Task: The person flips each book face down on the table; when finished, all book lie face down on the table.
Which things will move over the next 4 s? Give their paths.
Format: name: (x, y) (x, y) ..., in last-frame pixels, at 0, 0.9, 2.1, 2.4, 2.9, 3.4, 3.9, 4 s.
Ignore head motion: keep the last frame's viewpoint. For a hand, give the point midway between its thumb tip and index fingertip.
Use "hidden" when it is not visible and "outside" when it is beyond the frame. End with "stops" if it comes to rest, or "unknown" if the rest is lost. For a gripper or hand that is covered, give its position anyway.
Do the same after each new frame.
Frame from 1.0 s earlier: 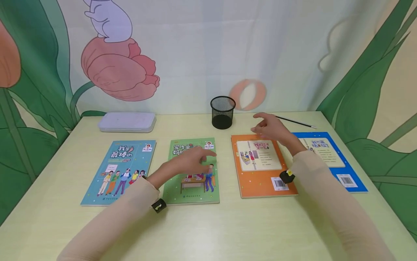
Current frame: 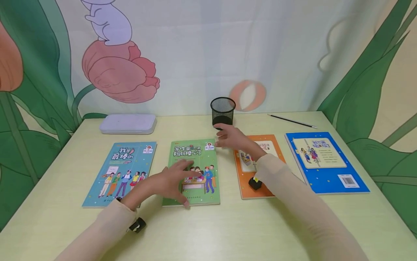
green book: (192, 171) (192, 171) (192, 171) (192, 170) (192, 170) (194, 163) (196, 157) (196, 156)
right hand: (214, 135) (205, 140) (207, 141) (207, 142) (207, 140) (208, 129) (209, 122) (209, 121)

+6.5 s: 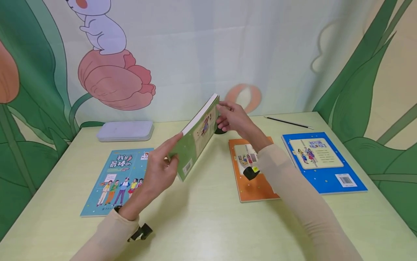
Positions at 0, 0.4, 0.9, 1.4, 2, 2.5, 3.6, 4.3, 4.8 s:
green book: (197, 137) (193, 131) (190, 124) (190, 126) (191, 127) (193, 133) (195, 158) (196, 169) (196, 169)
left hand: (182, 144) (175, 139) (168, 135) (167, 134) (167, 133) (171, 133) (184, 163) (186, 170) (186, 172)
right hand: (216, 106) (220, 109) (218, 111) (218, 112) (220, 113) (222, 114) (213, 129) (211, 139) (211, 141)

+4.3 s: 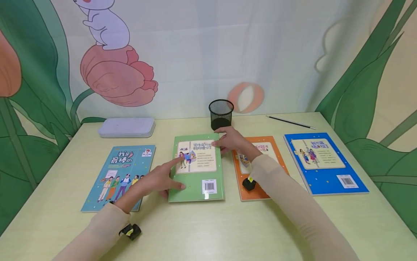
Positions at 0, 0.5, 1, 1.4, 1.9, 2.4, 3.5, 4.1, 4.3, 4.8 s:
left hand: (187, 168) (187, 169) (187, 172) (187, 173) (188, 174) (186, 173) (141, 162) (128, 175) (129, 178) (128, 186)
right hand: (213, 137) (212, 140) (213, 140) (213, 141) (213, 142) (214, 139) (177, 136) (164, 139) (162, 140) (156, 140)

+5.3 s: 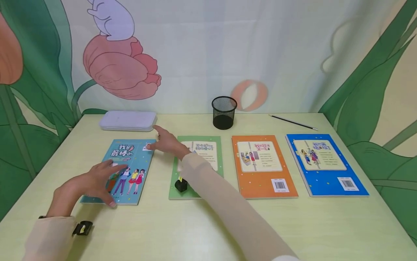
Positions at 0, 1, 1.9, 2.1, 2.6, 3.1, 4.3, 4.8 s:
light teal book: (121, 171) (121, 171) (120, 170) (120, 170) (121, 170) (121, 169) (126, 164) (135, 152)
left hand: (129, 181) (131, 181) (131, 180) (131, 180) (131, 181) (131, 180) (134, 173) (142, 168)
right hand: (155, 136) (149, 139) (149, 138) (150, 137) (153, 133) (151, 141) (153, 134) (158, 121)

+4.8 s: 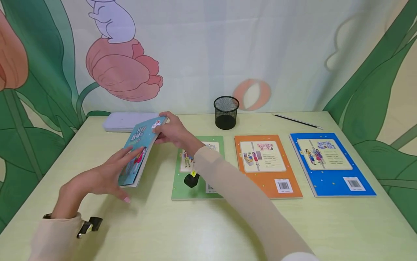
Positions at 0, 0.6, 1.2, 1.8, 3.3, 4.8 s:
light teal book: (137, 153) (146, 138) (149, 134) (146, 129) (138, 106) (144, 117)
left hand: (145, 169) (149, 153) (143, 143) (137, 139) (116, 124) (122, 124)
right hand: (161, 122) (168, 112) (173, 105) (169, 98) (177, 94) (180, 102)

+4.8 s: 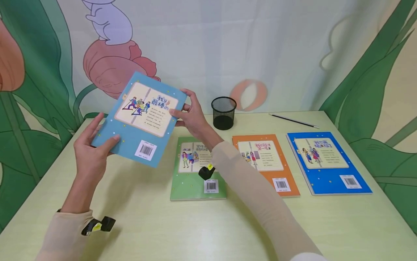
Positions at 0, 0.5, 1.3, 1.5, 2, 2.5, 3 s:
light teal book: (141, 118) (143, 126) (142, 144) (140, 150) (136, 158) (132, 165) (132, 166)
left hand: (120, 125) (126, 131) (135, 152) (134, 155) (132, 161) (129, 171) (128, 171)
right hand: (178, 103) (175, 105) (171, 119) (170, 123) (167, 132) (165, 138) (166, 140)

